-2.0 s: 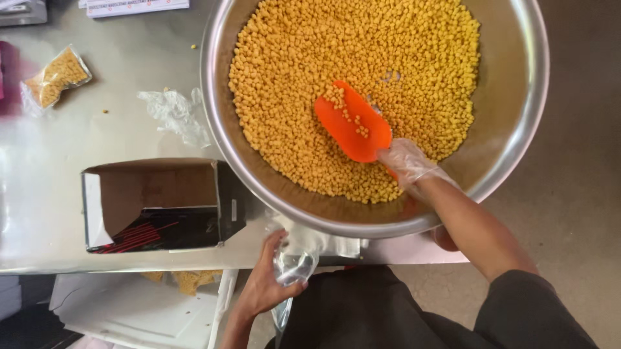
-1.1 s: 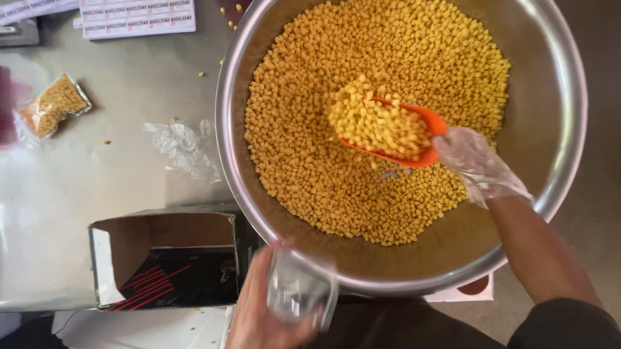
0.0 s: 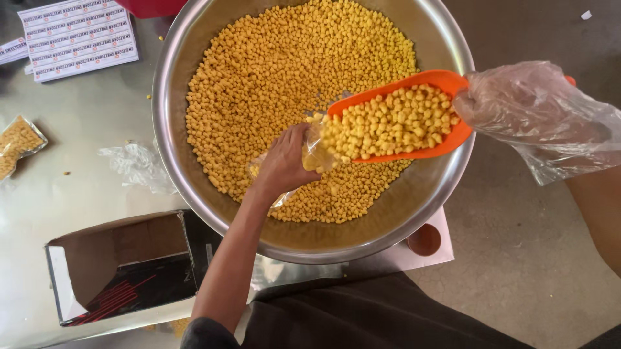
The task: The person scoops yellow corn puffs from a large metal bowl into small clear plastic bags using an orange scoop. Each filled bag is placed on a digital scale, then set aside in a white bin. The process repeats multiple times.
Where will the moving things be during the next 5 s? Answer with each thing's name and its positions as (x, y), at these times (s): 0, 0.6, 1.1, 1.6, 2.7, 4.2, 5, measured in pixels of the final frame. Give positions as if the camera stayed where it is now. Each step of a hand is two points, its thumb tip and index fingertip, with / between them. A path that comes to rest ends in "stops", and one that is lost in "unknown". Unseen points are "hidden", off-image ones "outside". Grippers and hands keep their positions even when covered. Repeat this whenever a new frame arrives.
orange plastic scoop: (415, 114) (417, 109) (419, 111) (424, 103) (334, 115) stops
small clear plastic bag: (297, 164) (302, 155) (309, 152) (307, 152) (321, 190) (103, 226) (110, 246)
left hand: (319, 175)/(305, 126) (324, 168)/(307, 118) (329, 167)/(313, 117) (326, 162)/(289, 122) (323, 176)/(319, 173) outside outside
right hand: (461, 103)/(465, 93) (470, 92)/(475, 81) (469, 90)/(485, 80) (449, 96)/(467, 110) (349, 142)/(345, 126) (111, 201)/(115, 202) (99, 240)/(101, 223)

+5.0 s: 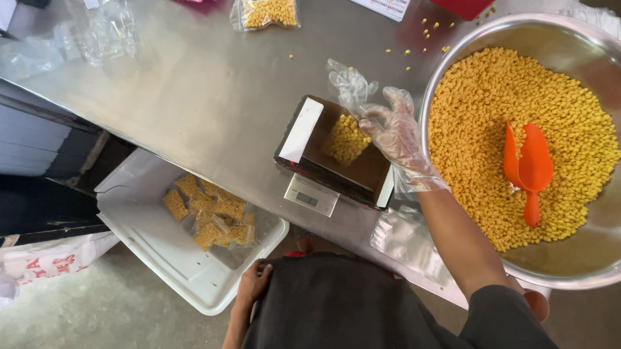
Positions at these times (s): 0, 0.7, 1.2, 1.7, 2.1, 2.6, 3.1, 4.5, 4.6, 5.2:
small clear plastic bag: (349, 136) (349, 138) (349, 138) (350, 137) (390, 155) (538, 247) (578, 250) (596, 262) (611, 266) (609, 276)
left hand: (274, 257)/(269, 252) (252, 256)/(251, 257) (262, 263)/(257, 255) (260, 268)/(259, 265) (349, 204)/(341, 175) (530, 227)/(523, 215) (570, 235)/(560, 229) (581, 244)/(571, 237) (580, 244)/(574, 237) (583, 252)/(577, 246)
right hand: (357, 126)/(364, 115) (446, 160)/(449, 154) (388, 132)/(402, 115) (371, 135)/(378, 121) (409, 163)/(407, 156) (550, 238)/(550, 230) (586, 246)/(588, 238) (605, 254)/(609, 246) outside outside

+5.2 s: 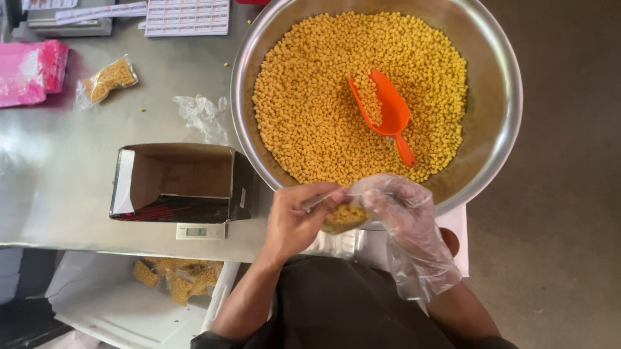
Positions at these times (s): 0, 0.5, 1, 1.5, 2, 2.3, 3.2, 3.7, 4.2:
small clear plastic bag: (344, 212) (358, 218) (343, 234) (275, 249) (185, 298) (164, 329) hidden hidden hidden
left hand: (339, 195)/(344, 189) (350, 203)/(351, 198) (338, 230)/(335, 219) (266, 274)/(262, 268) (192, 314)/(179, 327) (139, 327)/(139, 329) (343, 249)/(313, 227) (343, 239)/(325, 210) (326, 232)/(315, 232)
right hand: (373, 194)/(370, 191) (382, 197)/(379, 192) (357, 226)/(358, 221) (280, 264)/(282, 260) (191, 306)/(188, 300) (150, 309)/(143, 289) (363, 283)/(368, 276) (375, 262)/(379, 255) (374, 258)/(376, 252)

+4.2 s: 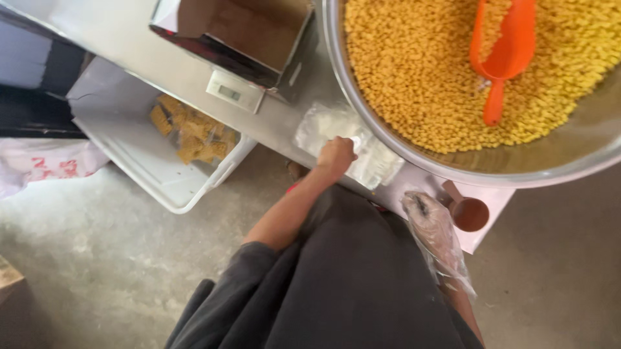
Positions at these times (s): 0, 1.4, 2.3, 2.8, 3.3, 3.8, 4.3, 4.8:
orange plastic scoop: (503, 46) (503, 46) (503, 46) (503, 46) (519, 0) (497, 47) (574, 77) (610, 60)
small clear plastic bag: (347, 146) (369, 160) (371, 159) (342, 134) (331, 144) (373, 77) (424, 24) (434, 20)
left hand: (363, 153)/(352, 148) (390, 202)/(382, 193) (369, 185)/(394, 130) (353, 149)/(366, 96) (343, 149)/(345, 117) (392, 87)/(384, 19) (448, 63)/(473, 6) (461, 57)/outside
right hand: (406, 199)/(407, 195) (392, 158)/(378, 144) (388, 178)/(381, 176) (488, 76)/(482, 87) outside/(513, 4) (521, 68)/(525, 102) outside outside

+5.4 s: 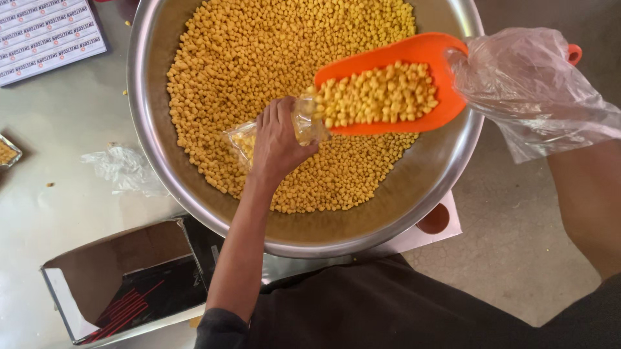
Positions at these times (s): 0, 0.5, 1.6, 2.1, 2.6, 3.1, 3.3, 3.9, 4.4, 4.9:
orange plastic scoop: (408, 83) (409, 88) (385, 103) (328, 134) (415, 92) (399, 101) (334, 118) (310, 111) stops
small clear plastic bag: (277, 134) (279, 131) (285, 132) (246, 147) (285, 142) (290, 140) (291, 147) (319, 158) (313, 169) (338, 160)
left hand: (315, 143)/(292, 99) (319, 142)/(296, 97) (307, 136)/(263, 103) (272, 148)/(220, 122) (309, 153)/(279, 111) (311, 146)/(265, 115) (316, 155)/(263, 126) (328, 166)/(321, 137) (314, 161)/(317, 157) (328, 188)/(300, 137)
right hand: (455, 59)/(476, 63) (475, 66)/(489, 49) (415, 82)/(422, 89) (342, 117)/(356, 124) (463, 77)/(488, 67) (446, 85)/(461, 81) (354, 138)/(352, 106) (339, 126)/(334, 124) (351, 133)/(346, 122) (357, 156)/(356, 154)

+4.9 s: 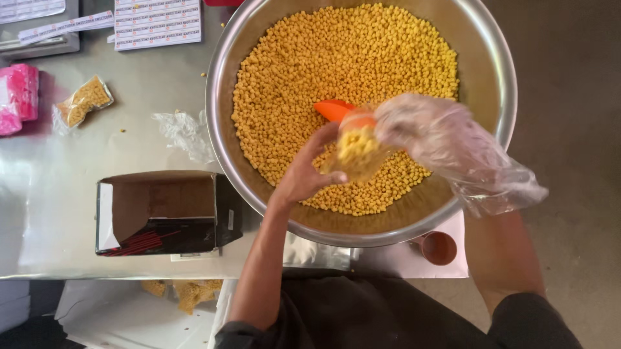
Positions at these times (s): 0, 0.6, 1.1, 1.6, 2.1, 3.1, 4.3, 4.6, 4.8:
small clear plastic bag: (359, 147) (296, 191) (125, 216) (146, 193) (146, 194) (147, 196) (320, 225) (327, 218) (327, 221)
left hand: (346, 178)/(333, 131) (306, 187)/(298, 160) (36, 288)/(44, 277) (173, 290)/(177, 292) (179, 300)/(186, 300) (147, 308)/(153, 309) (311, 214)/(310, 205) (314, 204)/(315, 197) (318, 208)/(319, 199)
right hand: (376, 146)/(376, 145) (310, 190)/(308, 175) (138, 213)/(134, 207) (156, 178)/(150, 166) (201, 167)/(200, 157) (168, 176)/(170, 169) (337, 212)/(339, 204) (342, 208)/(343, 198) (344, 208)/(344, 197)

